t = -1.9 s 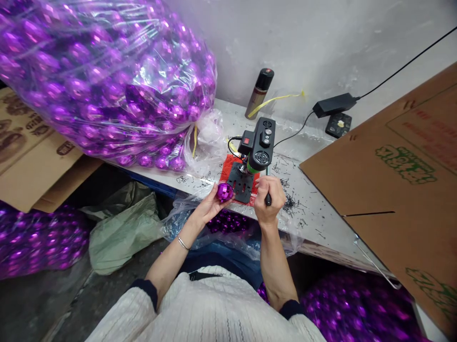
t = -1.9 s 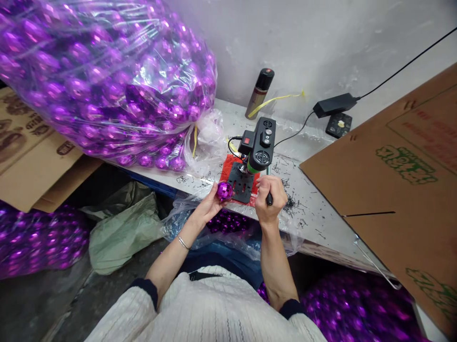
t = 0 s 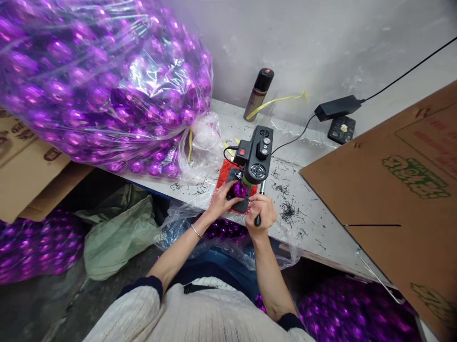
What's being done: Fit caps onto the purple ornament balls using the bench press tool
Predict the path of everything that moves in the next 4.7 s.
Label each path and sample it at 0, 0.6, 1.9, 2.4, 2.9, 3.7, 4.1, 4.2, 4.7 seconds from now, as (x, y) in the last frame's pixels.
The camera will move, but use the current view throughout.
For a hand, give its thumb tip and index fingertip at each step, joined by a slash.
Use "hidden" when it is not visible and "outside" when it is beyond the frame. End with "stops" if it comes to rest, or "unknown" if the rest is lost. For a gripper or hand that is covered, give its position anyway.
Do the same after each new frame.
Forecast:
bench press lever with black grip: (259, 213) (258, 213) (261, 214) (260, 214) (258, 214) (258, 213) (259, 213) (258, 214) (269, 211)
shiny purple ornament ball: hidden hidden hidden hidden hidden (208, 158) (211, 158) (207, 153) (216, 186)
left hand: (242, 198)/(239, 183) (242, 198)/(239, 183) (194, 153)/(196, 150) (187, 133)/(188, 133) (175, 112)/(182, 117) (211, 154)/(207, 150) (211, 165)/(213, 152) (211, 163)/(208, 148) (212, 181)/(217, 182)
right hand: (254, 204)/(247, 207) (253, 206)/(247, 208) (258, 200)/(249, 207) (258, 200)/(248, 207) (256, 202)/(247, 207) (256, 202)/(247, 207) (256, 202)/(247, 207) (256, 202)/(247, 207) (264, 195)/(255, 201)

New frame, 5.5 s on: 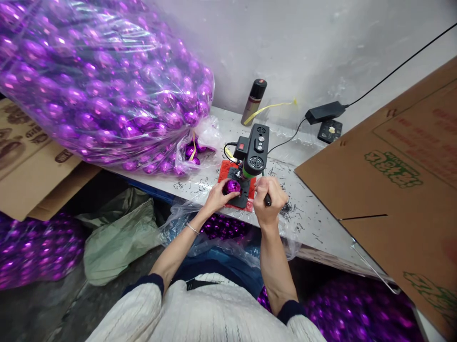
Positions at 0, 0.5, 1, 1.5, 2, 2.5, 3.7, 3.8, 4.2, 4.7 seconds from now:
bench press lever with black grip: (267, 198) (267, 199) (257, 205) (256, 204) (255, 204) (261, 203) stops
shiny purple ornament ball: hidden hidden hidden hidden hidden hidden (218, 180) (222, 185) (231, 182) (239, 186)
left hand: (239, 193)/(232, 181) (245, 193)/(240, 178) (245, 193)/(238, 180) (245, 193)/(238, 180) (245, 193)/(239, 180) (236, 231)/(231, 205) (215, 177)/(219, 175) (220, 181)/(223, 178) (234, 186)/(229, 174) (243, 194)/(238, 179)
right hand: (262, 183)/(255, 191) (261, 184)/(254, 190) (254, 195)/(247, 199) (253, 198)/(246, 200) (254, 196)/(246, 201) (258, 189)/(251, 197) stops

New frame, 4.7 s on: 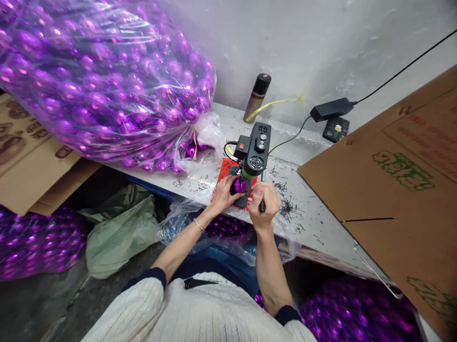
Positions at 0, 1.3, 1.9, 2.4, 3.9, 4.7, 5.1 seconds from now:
shiny purple ornament ball: (239, 185) (240, 186) (233, 215) hidden hidden hidden hidden
left hand: (243, 193)/(238, 178) (244, 195)/(240, 178) (240, 228)/(235, 202) (202, 153)/(198, 150) (244, 194)/(238, 178) stops
right hand: (257, 189)/(249, 193) (252, 198)/(246, 201) (261, 187)/(252, 196) (257, 191)/(248, 199) (262, 185)/(253, 192) (253, 197)/(246, 200) (253, 198)/(246, 201)

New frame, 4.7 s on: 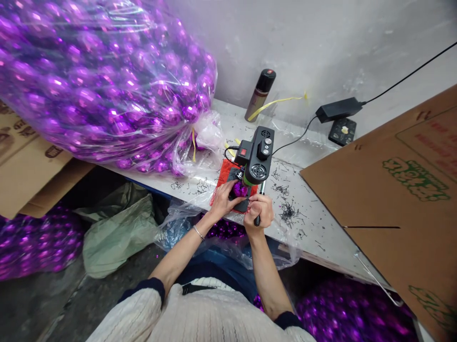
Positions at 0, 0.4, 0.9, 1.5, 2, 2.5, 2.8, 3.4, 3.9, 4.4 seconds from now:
bench press lever with black grip: (258, 214) (258, 213) (263, 214) (264, 215) (263, 215) (262, 214) (268, 212) (270, 211) (269, 212) (259, 213)
shiny purple ornament ball: hidden hidden hidden hidden hidden (200, 146) (206, 178) (233, 188) (240, 189) (241, 190)
left hand: (244, 197)/(239, 181) (244, 197)/(239, 181) (244, 199)/(239, 182) (225, 249)/(224, 227) unknown
right hand: (255, 205)/(248, 207) (255, 206)/(248, 208) (260, 202)/(251, 208) (262, 199)/(252, 206) (260, 199)/(251, 207) (259, 199)/(250, 207) (264, 196)/(255, 204) (266, 194)/(256, 202) (265, 195)/(255, 201) (256, 204)/(249, 207)

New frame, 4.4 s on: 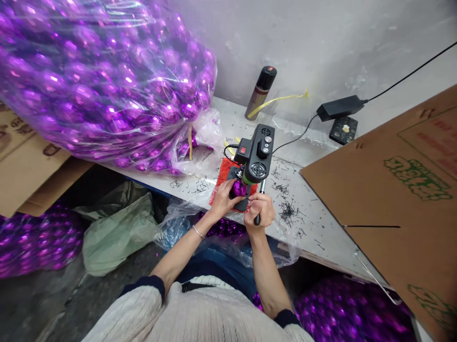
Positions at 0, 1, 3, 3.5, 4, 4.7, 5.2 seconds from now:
bench press lever with black grip: (258, 213) (272, 208) (259, 213) (259, 212) (274, 206) (269, 209) (258, 212)
shiny purple ornament ball: hidden hidden (213, 149) (194, 154) (223, 185) (238, 188) (240, 189)
left hand: (244, 196)/(238, 180) (241, 200)/(233, 181) (224, 149)/(221, 149) (191, 151)/(192, 147) (223, 184)/(221, 176) (243, 195)/(237, 179) (243, 197)/(240, 181)
right hand: (255, 204)/(248, 207) (268, 193)/(256, 203) (257, 199)/(247, 205) (257, 199)/(249, 206) (268, 188)/(259, 200) (264, 193)/(255, 200) (254, 203)/(246, 206)

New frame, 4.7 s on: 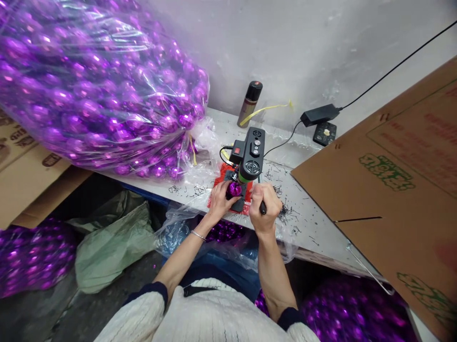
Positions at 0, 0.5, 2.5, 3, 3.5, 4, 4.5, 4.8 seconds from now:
bench press lever with black grip: (263, 204) (254, 209) stops
shiny purple ornament ball: hidden hidden hidden hidden (191, 176) (224, 187) (237, 190) (237, 190)
right hand: (257, 190)/(250, 197) (250, 201)/(243, 204) (254, 195)/(245, 203) (252, 196)/(244, 202) (253, 196)/(245, 202) (255, 193)/(247, 200) (254, 196)/(245, 199) (253, 198)/(245, 203)

